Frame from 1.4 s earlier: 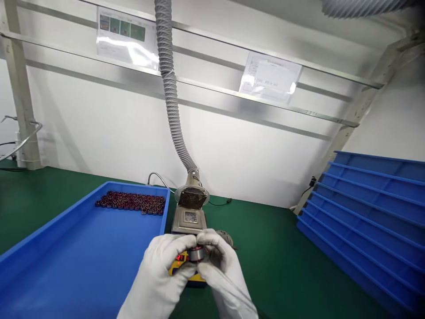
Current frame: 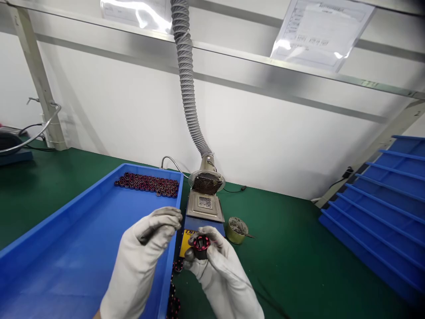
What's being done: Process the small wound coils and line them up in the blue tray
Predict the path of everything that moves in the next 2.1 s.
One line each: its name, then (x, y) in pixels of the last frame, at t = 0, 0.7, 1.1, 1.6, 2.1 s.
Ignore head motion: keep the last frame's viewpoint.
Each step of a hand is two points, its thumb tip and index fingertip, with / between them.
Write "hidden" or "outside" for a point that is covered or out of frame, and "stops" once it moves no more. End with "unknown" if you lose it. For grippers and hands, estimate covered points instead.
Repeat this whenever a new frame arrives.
small red wound coil with metal ring: (201, 246) (207, 244) (201, 253) (199, 250) (194, 254)
left hand: (186, 232)/(187, 227) (205, 256)/(212, 231) (184, 238)/(182, 229) (190, 248)/(193, 239) (196, 235)/(198, 227)
right hand: (208, 248)/(204, 234) (216, 240)/(209, 232) (209, 250)/(200, 240) (210, 249)/(204, 237) (191, 258)/(195, 260)

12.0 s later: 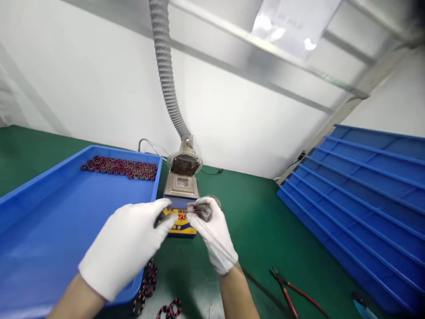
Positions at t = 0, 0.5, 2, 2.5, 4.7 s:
small red wound coil with metal ring: (198, 212) (195, 207) (188, 204) (193, 214) (189, 217)
right hand: (187, 217)/(191, 208) (199, 222)/(203, 198) (192, 201)/(190, 194) (191, 224)/(194, 207) (188, 221)/(192, 207)

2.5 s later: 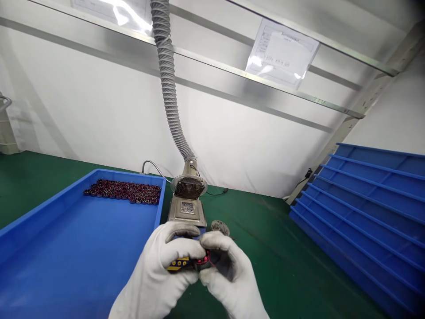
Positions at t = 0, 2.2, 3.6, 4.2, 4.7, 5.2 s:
small red wound coil with metal ring: (203, 259) (198, 263) (199, 251) (197, 243) (188, 256) (193, 250)
left hand: (199, 260)/(203, 256) (187, 262)/(194, 254) (193, 254)/(201, 241) (179, 240)/(183, 227) (171, 232)/(173, 234) (176, 246)/(177, 228)
right hand: (201, 274)/(204, 249) (197, 268)/(202, 252) (199, 254)/(202, 239) (204, 242)/(198, 232) (196, 251)/(189, 241) (201, 249)/(193, 239)

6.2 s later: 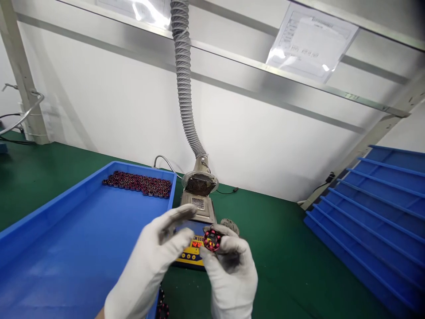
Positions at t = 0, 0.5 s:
left hand: (195, 231)/(194, 217) (201, 233)/(200, 225)
right hand: (202, 250)/(217, 250) (203, 254)/(210, 261)

